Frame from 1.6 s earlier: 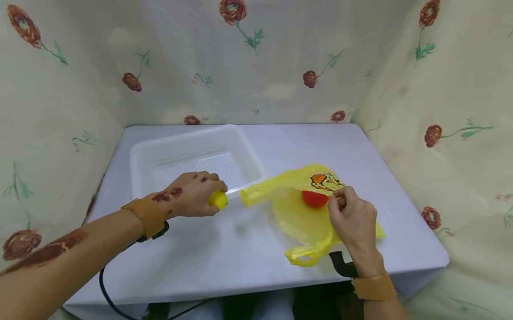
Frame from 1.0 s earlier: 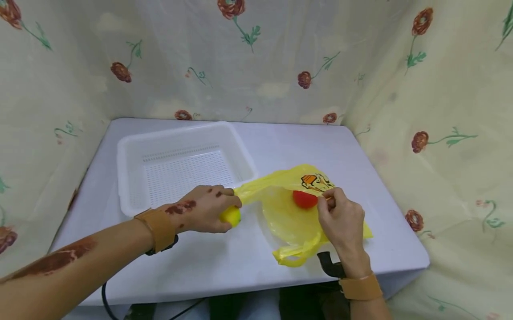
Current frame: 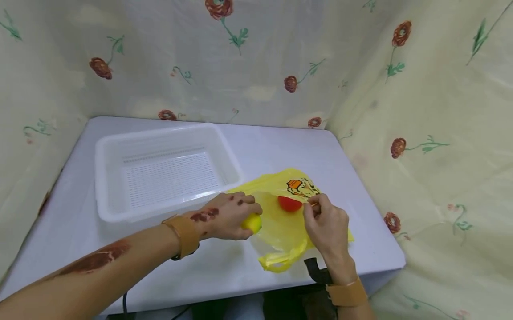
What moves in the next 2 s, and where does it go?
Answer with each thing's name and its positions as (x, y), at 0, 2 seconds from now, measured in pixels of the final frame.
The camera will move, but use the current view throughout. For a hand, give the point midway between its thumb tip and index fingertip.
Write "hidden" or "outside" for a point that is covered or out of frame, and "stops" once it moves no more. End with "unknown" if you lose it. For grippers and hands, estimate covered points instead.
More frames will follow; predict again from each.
left hand: (266, 219) (304, 220)

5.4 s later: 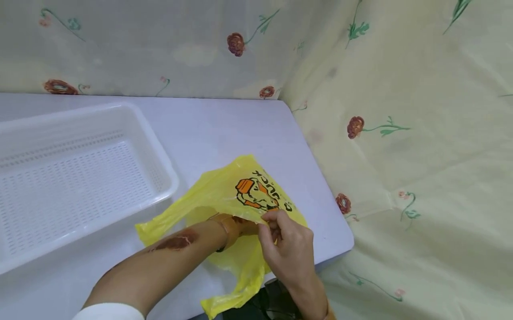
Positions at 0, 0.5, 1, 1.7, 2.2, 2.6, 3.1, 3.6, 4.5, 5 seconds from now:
yellow plastic bag with duck print: (240, 213) (243, 221) (231, 223) (231, 236) (230, 238) (230, 236) (230, 237) (232, 239) (235, 241) (232, 245)
right hand: (272, 217) (277, 220) (267, 222) (256, 234) (256, 237) (258, 237) (255, 238) (254, 243) (249, 301) (230, 317)

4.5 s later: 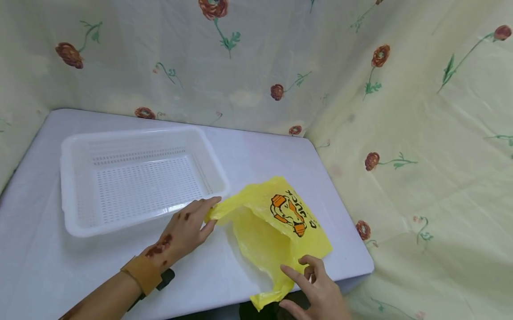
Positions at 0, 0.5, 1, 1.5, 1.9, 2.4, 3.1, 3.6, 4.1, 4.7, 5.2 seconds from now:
yellow plastic bag with duck print: (277, 229) (277, 228) (275, 229) (275, 229) (277, 224) (278, 221) (282, 220) (283, 219) (285, 217) (290, 219) (292, 214)
left hand: (231, 207) (233, 205) (234, 207) (233, 209) (231, 210) (235, 208) (242, 201) (250, 201) (254, 203) (254, 202) (252, 194)
right hand: (288, 275) (274, 284) (271, 286) (280, 277) (304, 262) (325, 244) (325, 243) (330, 232) (340, 225) (331, 227) (349, 217)

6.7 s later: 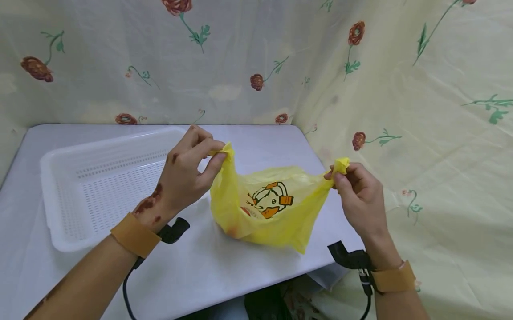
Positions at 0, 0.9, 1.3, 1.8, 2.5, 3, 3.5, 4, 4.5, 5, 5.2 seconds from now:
yellow plastic bag with duck print: (266, 208) (264, 211) (266, 216) (269, 218) (269, 221) (269, 221) (269, 221) (269, 222) (268, 223) (267, 220) (266, 219)
left hand: (237, 154) (268, 165) (285, 171) (295, 173) (303, 177) (302, 175) (301, 174) (301, 175) (299, 175) (286, 165) (279, 161)
right hand: (337, 170) (302, 170) (291, 168) (291, 166) (288, 177) (292, 188) (286, 182) (282, 182) (283, 178) (292, 178) (292, 179)

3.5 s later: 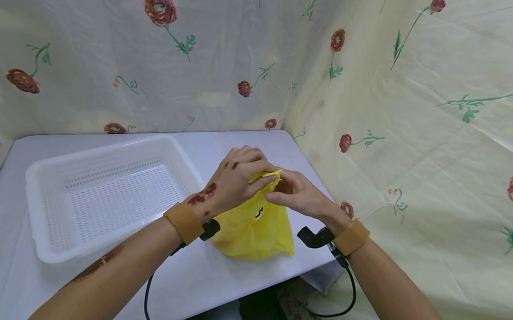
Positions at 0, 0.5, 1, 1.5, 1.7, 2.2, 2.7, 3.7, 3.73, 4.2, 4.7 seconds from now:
yellow plastic bag with duck print: (255, 223) (255, 224) (254, 225) (252, 222) (251, 221) (250, 221) (249, 220) (245, 219) stops
left hand: (284, 175) (285, 177) (282, 177) (270, 167) (263, 164) (263, 170) (256, 168) (245, 172) (245, 172) (244, 170) (238, 169)
right hand: (271, 184) (267, 185) (268, 180) (276, 180) (276, 181) (272, 181) (281, 179) (277, 170) (277, 172) (280, 183) (284, 178)

